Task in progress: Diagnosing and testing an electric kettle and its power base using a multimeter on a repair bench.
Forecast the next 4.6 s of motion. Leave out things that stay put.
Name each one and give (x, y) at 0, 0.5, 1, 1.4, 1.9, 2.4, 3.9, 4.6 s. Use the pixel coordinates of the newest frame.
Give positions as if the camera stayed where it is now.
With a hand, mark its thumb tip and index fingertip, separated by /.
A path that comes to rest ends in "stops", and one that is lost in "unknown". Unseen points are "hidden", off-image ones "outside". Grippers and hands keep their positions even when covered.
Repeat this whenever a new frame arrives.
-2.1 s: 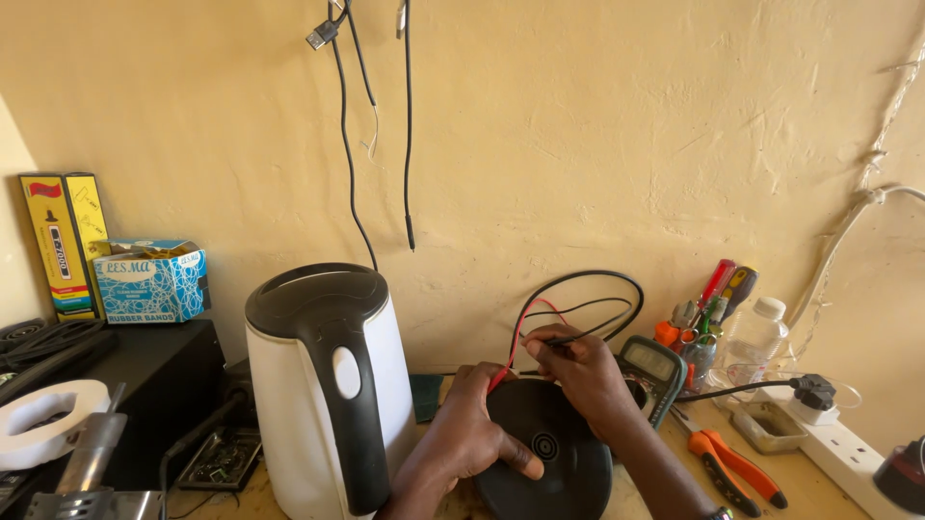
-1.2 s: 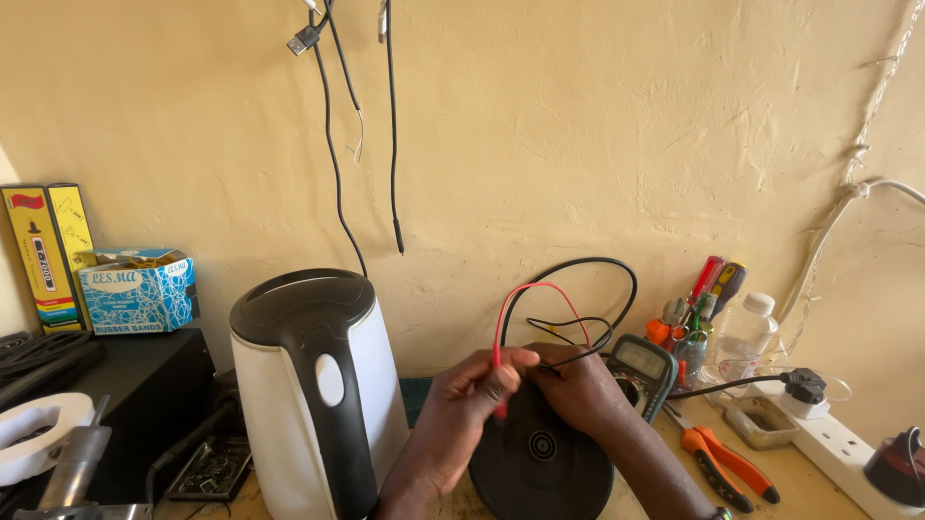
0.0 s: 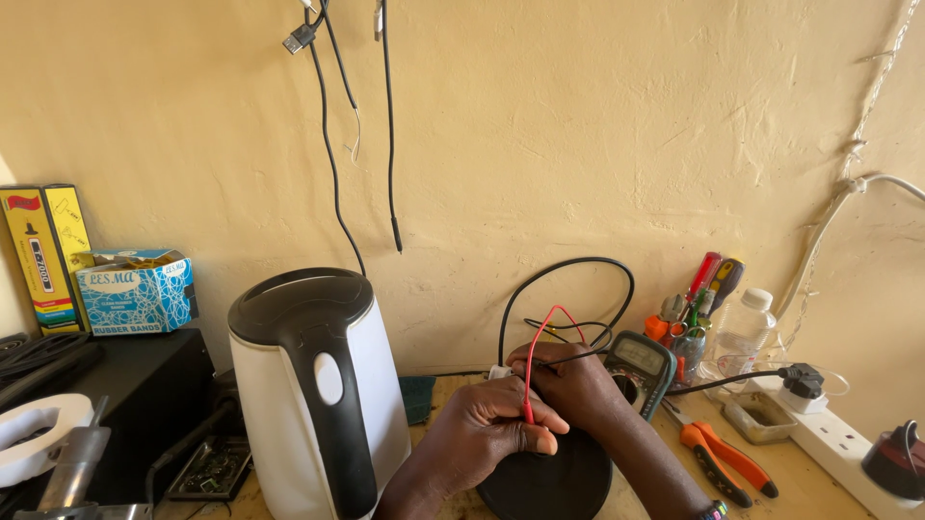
red test probe: (529, 413) (522, 412) (509, 407) stops
black test probe: (541, 364) (541, 371) (530, 346) (516, 368) (538, 366) (537, 343) stops
left hand: (560, 445)/(563, 429) (551, 437)/(553, 431) (534, 419)/(532, 420) (524, 413)/(520, 414) stops
right hand: (517, 367)/(517, 378) (520, 379)/(519, 389) (513, 350)/(506, 344) (495, 375)/(485, 364) (527, 375)/(513, 370) (515, 350)/(521, 374) (509, 356)/(516, 375) (509, 359)/(513, 374)

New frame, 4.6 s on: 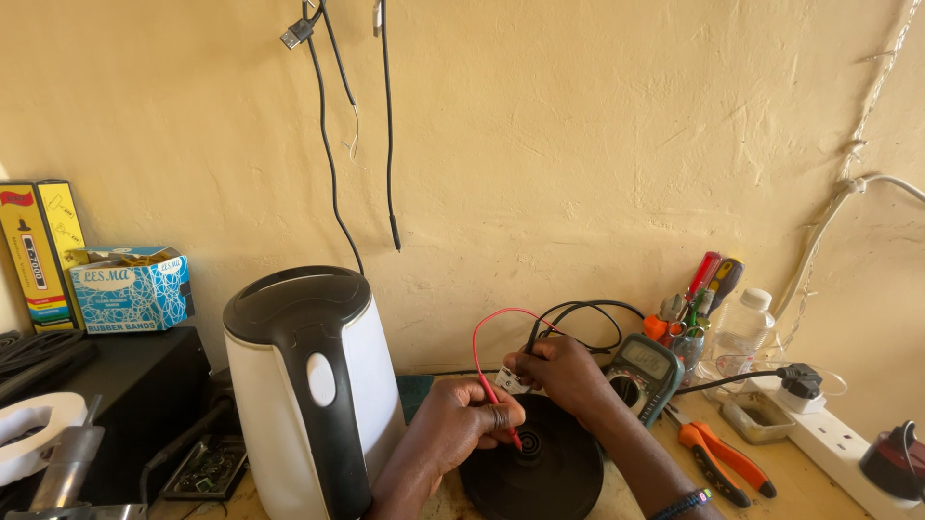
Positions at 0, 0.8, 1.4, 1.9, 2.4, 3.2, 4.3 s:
red test probe: (500, 410) (504, 411) (504, 413) (503, 408) (460, 371) (442, 369) (450, 371)
black test probe: (529, 345) (529, 345) (530, 345) (529, 344) (509, 382) (441, 357) (454, 361)
digital multimeter: (636, 381) (636, 381) (636, 381) (636, 381) (636, 381) (636, 381) (654, 329)
round black kettle base: (530, 459) (530, 459) (530, 459) (530, 459) (530, 459) (517, 464) (547, 450)
left hand: (523, 411)/(522, 415) (527, 411)/(525, 416) (526, 419)/(525, 422) (525, 400)/(524, 408) (486, 348)/(491, 358) (471, 356)/(448, 348) (463, 355)/(458, 347)
right hand: (506, 359)/(510, 374) (506, 360)/(510, 373) (506, 359)/(515, 377) (505, 360)/(512, 376) (489, 375)/(514, 395) (513, 475)/(518, 454) (658, 323)/(678, 291)

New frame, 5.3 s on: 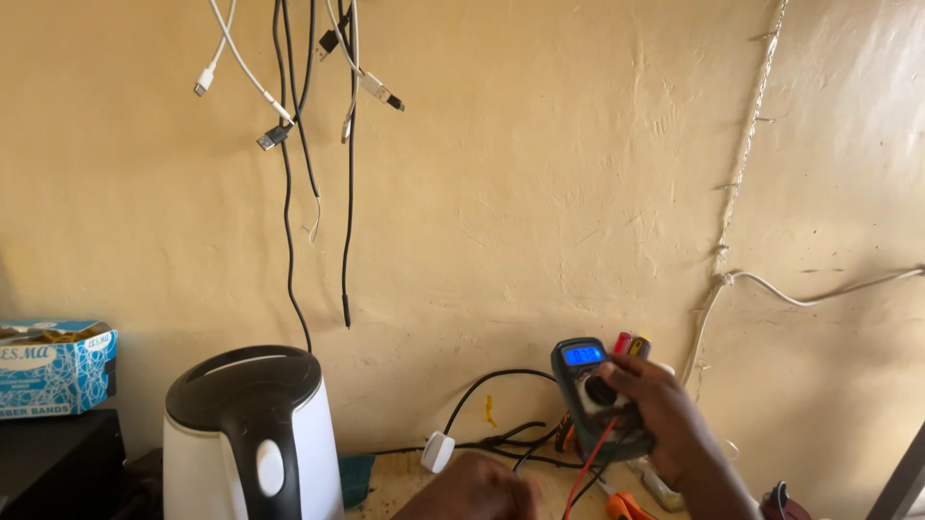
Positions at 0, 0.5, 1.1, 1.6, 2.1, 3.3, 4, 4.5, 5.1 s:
digital multimeter: (600, 399) (514, 419) (507, 421) (498, 423) (560, 486) (525, 489) stops
white three-pin plug with black cord: (437, 452) (437, 452) (437, 452) (437, 452) hidden (435, 437) (449, 435) (438, 444) hidden
left hand: (544, 489)/outside (514, 426)/(516, 416) (514, 434)/(515, 414) (512, 432)/(512, 417) (486, 430)/(495, 419) (399, 402)/(411, 405) (440, 410)/(447, 413) (423, 424)/(434, 424) (430, 428)/(443, 434)
right hand: (598, 368)/(592, 362) (534, 408)/(538, 380) (529, 409)/(528, 408) (512, 420)/(519, 412) (551, 484)/(581, 465) (456, 434)/(452, 417) (462, 431)/(463, 423) (449, 445)/(457, 458) (445, 442)/(443, 461)

